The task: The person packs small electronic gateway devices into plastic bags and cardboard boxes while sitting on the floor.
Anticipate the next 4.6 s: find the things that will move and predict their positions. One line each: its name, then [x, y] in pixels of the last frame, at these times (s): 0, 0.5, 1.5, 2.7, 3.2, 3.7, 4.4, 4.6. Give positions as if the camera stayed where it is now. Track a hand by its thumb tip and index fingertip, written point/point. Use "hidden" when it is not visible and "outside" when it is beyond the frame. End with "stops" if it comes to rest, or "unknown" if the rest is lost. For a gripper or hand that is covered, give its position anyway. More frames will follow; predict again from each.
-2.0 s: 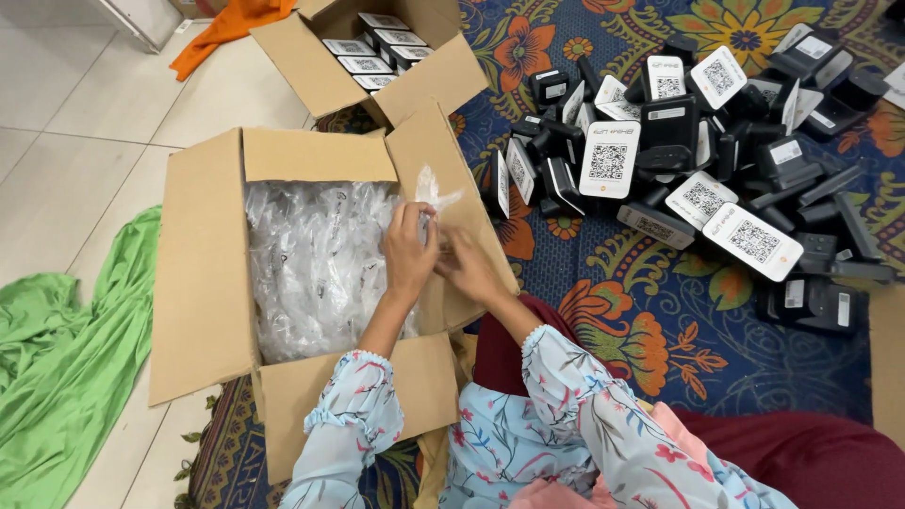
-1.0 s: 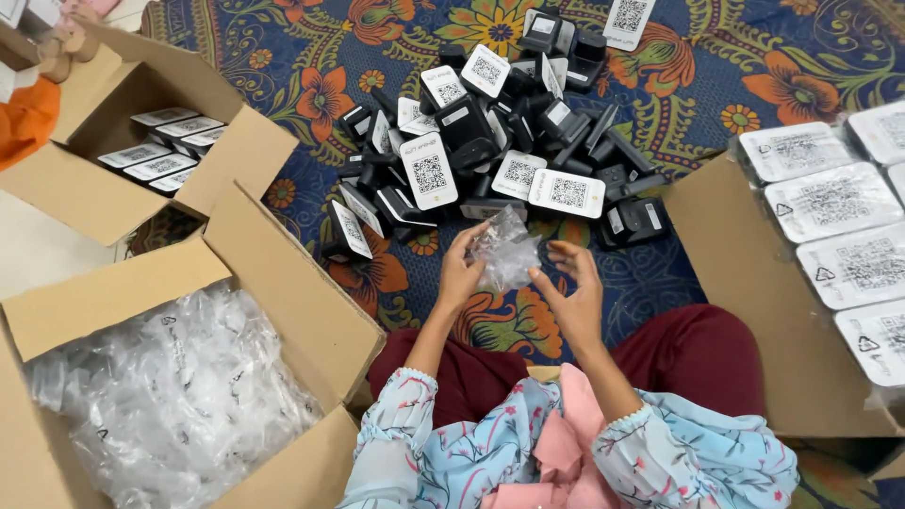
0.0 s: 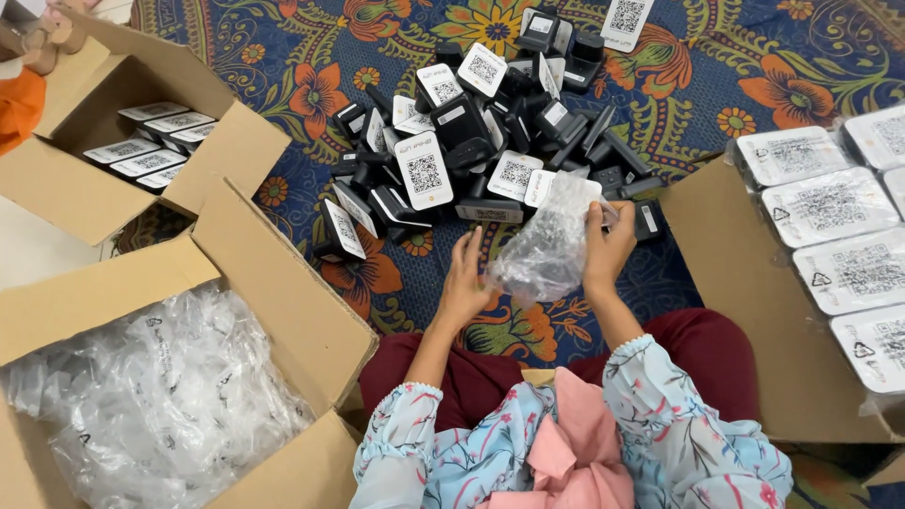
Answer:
clear plastic bag: [549, 243] [539, 257] [529, 281] [498, 273] [496, 271] [476, 280] [482, 262] [491, 276]
black QR code device: hidden hidden hidden [528, 274] [554, 256] [514, 291] [493, 270] [491, 275]
black QR code device: [557, 191] [557, 191] [564, 185] [562, 211] stops
left hand: [489, 280]/[478, 227] [501, 281]/[498, 228] [511, 287]/[523, 272] [481, 255]/[478, 248] [478, 253]/[475, 245] [478, 254]/[481, 246] [528, 305]/[537, 284] [534, 303]/[548, 289]
right hand: [595, 201]/[601, 211] [577, 211]/[589, 213] [594, 192]/[601, 201] [537, 305]/[538, 254] [578, 273]/[575, 273] [551, 302]/[535, 303] [528, 287]/[517, 288] [513, 285]/[509, 286]

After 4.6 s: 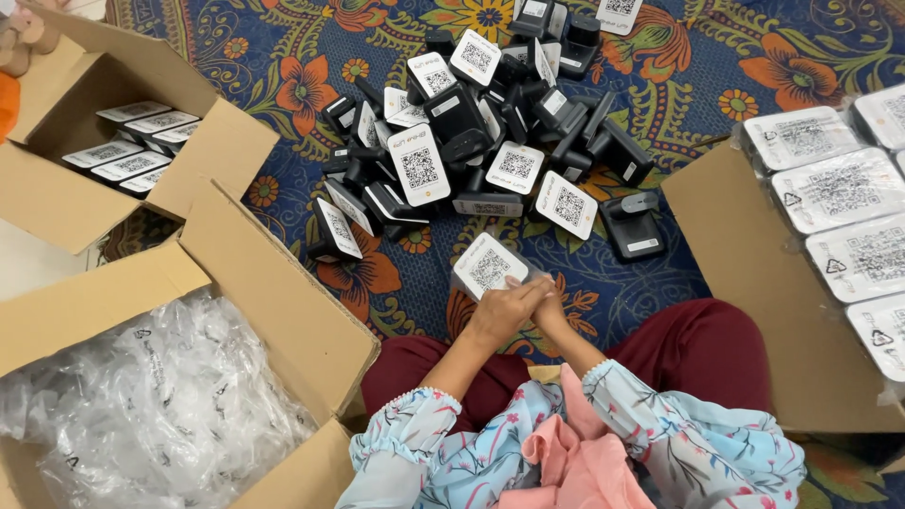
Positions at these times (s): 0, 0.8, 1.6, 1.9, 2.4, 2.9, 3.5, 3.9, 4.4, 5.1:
clear plastic bag: [491, 271] [521, 287] [505, 264] [505, 273] [499, 284] [504, 292] [509, 246] [722, 207] outside outside
black QR code device: [491, 270] [521, 295] [509, 286] [508, 291] [499, 295] [504, 294] [509, 247] [724, 209] outside outside
left hand: [535, 298]/[549, 284] [488, 260]/[510, 241] [446, 253]/[422, 240] [476, 256]/[483, 249] [482, 264]/[472, 264] [512, 286]/[500, 257] [474, 248]/[478, 249] [698, 249]/[684, 226] outside/[898, 189] [856, 212]/[876, 182]
right hand: [513, 280]/[509, 281] [540, 269]/[520, 269] [556, 225]/[563, 203] [528, 249]/[518, 242] [487, 261]/[488, 256] [497, 253]/[501, 248] [554, 253]/[568, 252] [728, 237]/[781, 211] outside [874, 212]/outside

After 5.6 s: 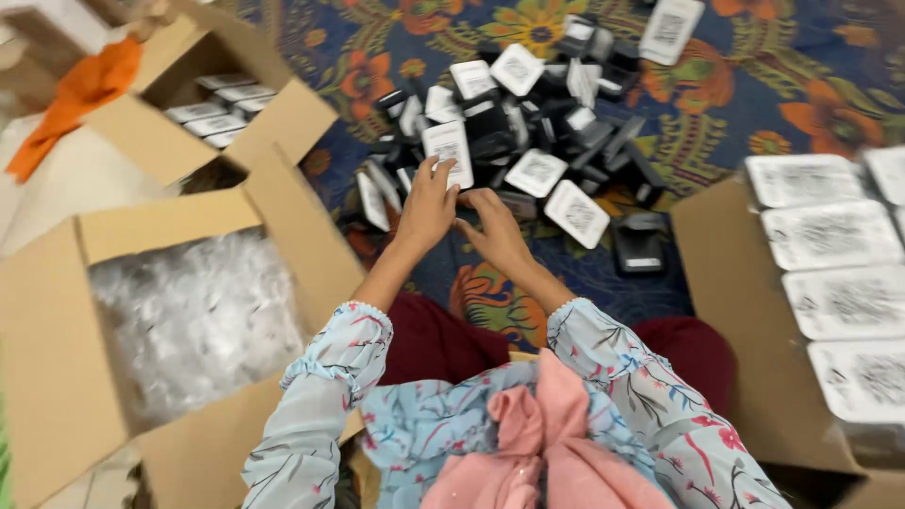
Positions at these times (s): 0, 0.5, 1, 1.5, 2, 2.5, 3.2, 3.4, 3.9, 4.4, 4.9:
clear plastic bag: hidden hidden hidden [292, 243] [482, 284] [500, 283] [505, 279] [514, 295] [517, 306] [523, 306] [512, 302]
black QR code device: [639, 243] [639, 243] [639, 243] [639, 243] [639, 243] [639, 243] [639, 243] [639, 243] [639, 243] [619, 245] [615, 251]
left hand: [455, 187]/[451, 159] [262, 312]/[262, 296] [276, 316]/[273, 309] [278, 246]/[274, 239] [483, 246]/[493, 224] [490, 257]/[494, 246] [557, 336]/[550, 284] [530, 315]/[545, 283] [516, 287]/[523, 264] [515, 274]/[515, 269] [503, 273]/[525, 251]
right hand: [457, 223]/[459, 198] [319, 351]/[309, 341] [309, 347]/[298, 334] [334, 280]/[339, 256] [531, 239]/[541, 224] [556, 265]/[519, 276] [522, 285]/[514, 282] [524, 287]/[515, 283] [560, 290]/[546, 292] [592, 272]/[625, 252] [631, 266]/[634, 261]

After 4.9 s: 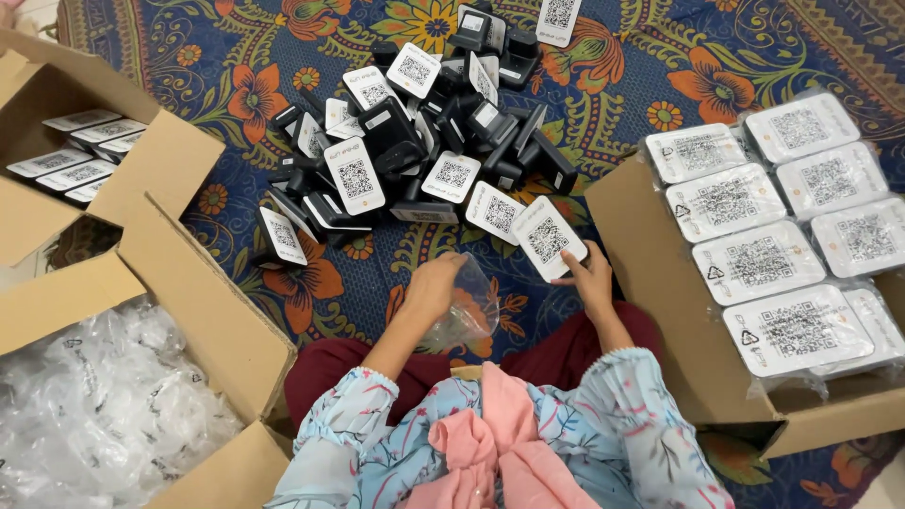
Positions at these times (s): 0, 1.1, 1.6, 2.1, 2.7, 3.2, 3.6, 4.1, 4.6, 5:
clear plastic bag: [461, 307] [463, 288] [452, 297] [461, 287] [453, 295] [456, 277] [452, 298] [442, 302] [454, 311] [443, 269]
black QR code device: [549, 238] [474, 290] [452, 299] [451, 294] [452, 311] [454, 300] [453, 308] [442, 312] [454, 314] [442, 271]
left hand: [445, 281]/[462, 254] [500, 330]/[516, 288] [496, 320]/[520, 279] [459, 284]/[454, 253] [419, 255]/[422, 250] [416, 287]/[397, 242] [433, 266]/[439, 265] [429, 275]/[424, 265] [460, 302]/[458, 283] [421, 259]/[421, 270]
right hand: [565, 250]/[567, 244] [508, 298]/[502, 303] [493, 307]/[487, 283] [466, 285]/[467, 287] [487, 280]/[472, 266] [502, 263]/[520, 222] [469, 273]/[463, 268] [437, 275]/[436, 254] [469, 268]/[466, 272] [490, 267]/[499, 272]

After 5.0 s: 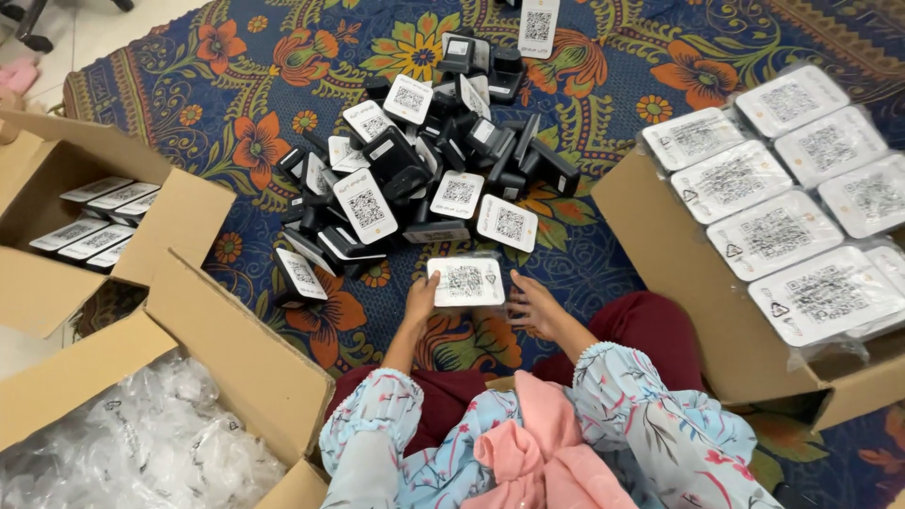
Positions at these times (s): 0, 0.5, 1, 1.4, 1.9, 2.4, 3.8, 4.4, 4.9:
clear plastic bag: [465, 280] [739, 201] [902, 234] [865, 209] stops
black QR code device: [465, 281] [740, 201] [902, 234] [865, 209] stops
clear plastic bag: hidden hidden hidden hidden hidden hidden [443, 279] [461, 269] [456, 271]
black QR code device: [508, 223] [508, 223] [508, 223] [508, 223] [508, 223] [508, 223] [508, 223] [508, 213] [521, 238]
left hand: [442, 272]/[442, 283] [699, 228]/[684, 202] [848, 257]/[840, 235] [787, 210]/[794, 183] [407, 245]/[397, 222] [256, 434]/[252, 412] [455, 281]/[451, 281] [453, 271]/[459, 253] [456, 263]/[464, 243]
right hand: [512, 273]/[519, 278] [753, 232]/[807, 211] [902, 250]/outside [814, 208]/[848, 186] [426, 269]/[422, 243] [307, 429]/[283, 419] [483, 280]/[472, 245] [518, 248]/[540, 204] [519, 275]/[543, 238]

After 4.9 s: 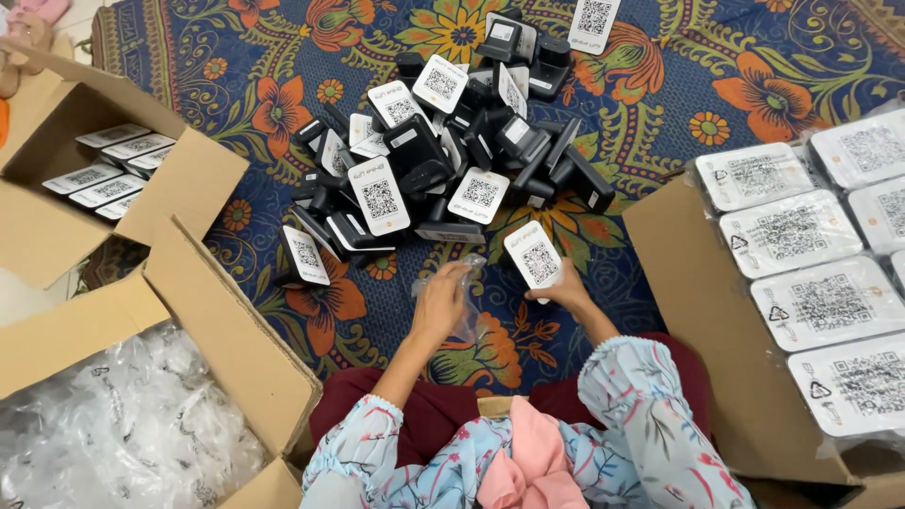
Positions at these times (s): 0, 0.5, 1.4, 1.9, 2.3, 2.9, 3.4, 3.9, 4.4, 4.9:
clear plastic bag: [455, 297] [474, 335] [489, 292] [479, 275] [503, 310] [510, 321] [511, 311] [514, 308] [511, 312] [514, 318]
black QR code device: [534, 259] [512, 314] [524, 318] [500, 310] [500, 307] [502, 305] [504, 299] [508, 302] [504, 302] [492, 326]
left hand: [456, 288]/[467, 267] [470, 300]/[491, 288] [494, 374]/[517, 332] [517, 354]/[521, 330] [537, 373]/[551, 359] [494, 325]/[478, 325] [484, 320]/[491, 330] [457, 303]/[458, 302] [465, 291]/[476, 276] [507, 349]/[517, 351]
right hand: [528, 297]/[559, 259] [531, 374]/[526, 281] [550, 327]/[545, 324] [531, 337]/[525, 321] [529, 331]/[521, 319] [528, 326]/[517, 317] [546, 315]/[533, 306] [544, 326]/[536, 318] [542, 328]/[526, 318] [509, 312]/[513, 303]

